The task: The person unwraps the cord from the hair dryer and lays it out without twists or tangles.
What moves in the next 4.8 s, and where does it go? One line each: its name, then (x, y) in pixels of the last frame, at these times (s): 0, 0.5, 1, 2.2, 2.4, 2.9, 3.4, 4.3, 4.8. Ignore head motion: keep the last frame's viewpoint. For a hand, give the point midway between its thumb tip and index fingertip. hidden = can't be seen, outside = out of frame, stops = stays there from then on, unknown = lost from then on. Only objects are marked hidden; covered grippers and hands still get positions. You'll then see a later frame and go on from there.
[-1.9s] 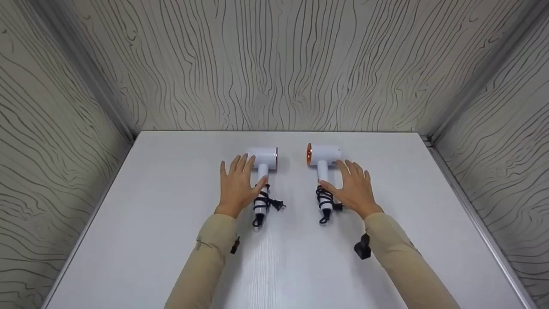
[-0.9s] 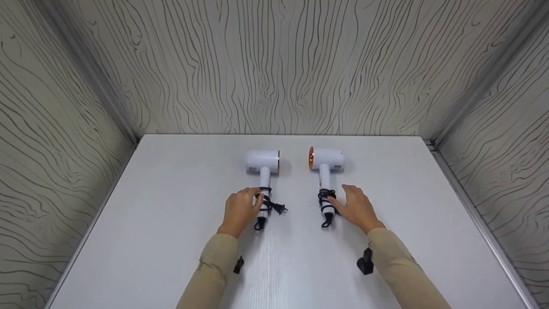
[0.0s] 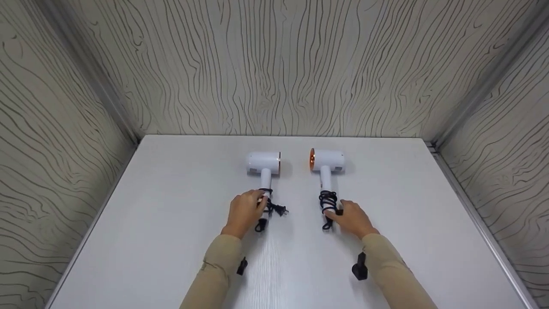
left hand: (272, 204) (273, 203) (274, 204) (274, 208) (274, 209) (274, 209) (275, 211) (283, 209) (283, 204)

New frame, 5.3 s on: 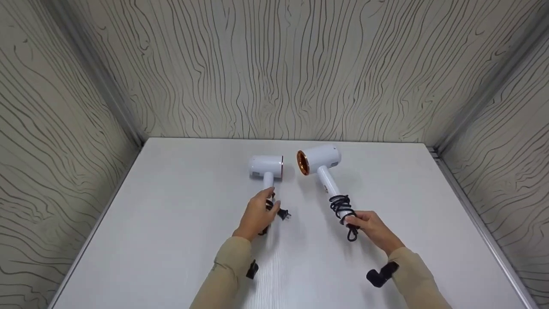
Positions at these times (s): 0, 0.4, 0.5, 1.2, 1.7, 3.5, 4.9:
white hair dryer with copper nozzle and black cord: (326, 179) (325, 180) (324, 180) (315, 188) (310, 190) (298, 194) (292, 186)
left hand: (284, 202) (284, 197) (284, 197) (284, 190) (283, 187) (279, 190) (269, 189)
right hand: (350, 227) (351, 230) (352, 231) (348, 238) (345, 241) (346, 228) (346, 225)

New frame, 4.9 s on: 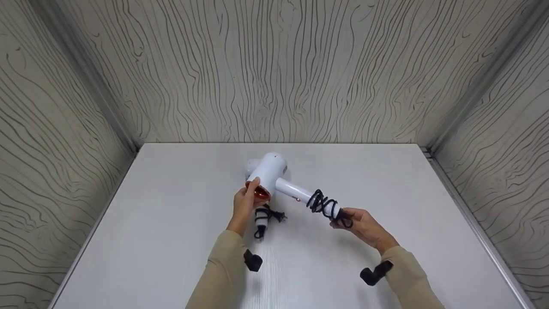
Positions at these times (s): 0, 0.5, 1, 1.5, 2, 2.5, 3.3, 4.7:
right hand: (342, 225) (341, 226) (336, 231) (337, 230) (346, 214) (356, 199) (367, 195) (362, 227)

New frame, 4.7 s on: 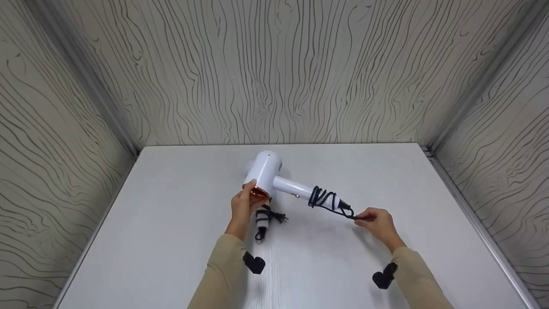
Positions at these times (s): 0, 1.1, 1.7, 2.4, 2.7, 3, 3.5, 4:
right hand: (363, 228) (362, 239) (360, 238) (353, 231) (349, 228) (341, 225) (330, 224) (329, 226)

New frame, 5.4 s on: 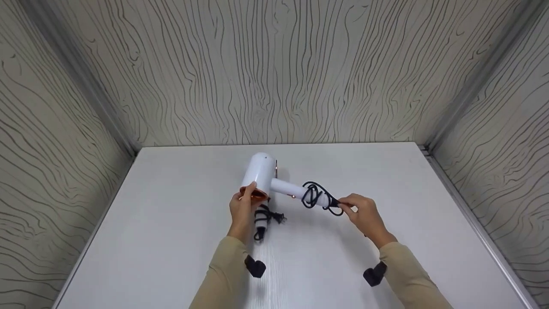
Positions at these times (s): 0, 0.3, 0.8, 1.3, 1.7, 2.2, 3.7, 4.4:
white hair dryer with copper nozzle and black cord: (282, 187) (283, 187) (283, 187) (280, 183) (278, 182) stops
right hand: (345, 212) (348, 208) (351, 208) (353, 215) (354, 223) (353, 232) (354, 234) (343, 227)

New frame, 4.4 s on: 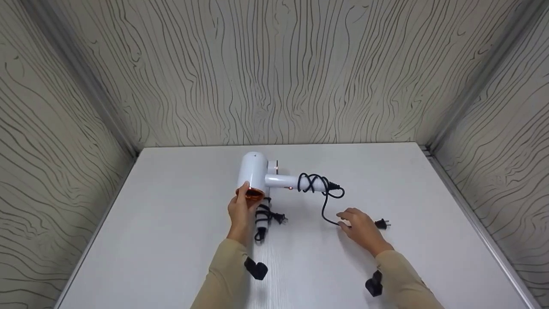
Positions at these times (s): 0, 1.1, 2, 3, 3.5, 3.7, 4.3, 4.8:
right hand: (344, 227) (328, 225) (338, 220) (347, 215) (354, 212) (356, 212) (358, 223) (361, 227)

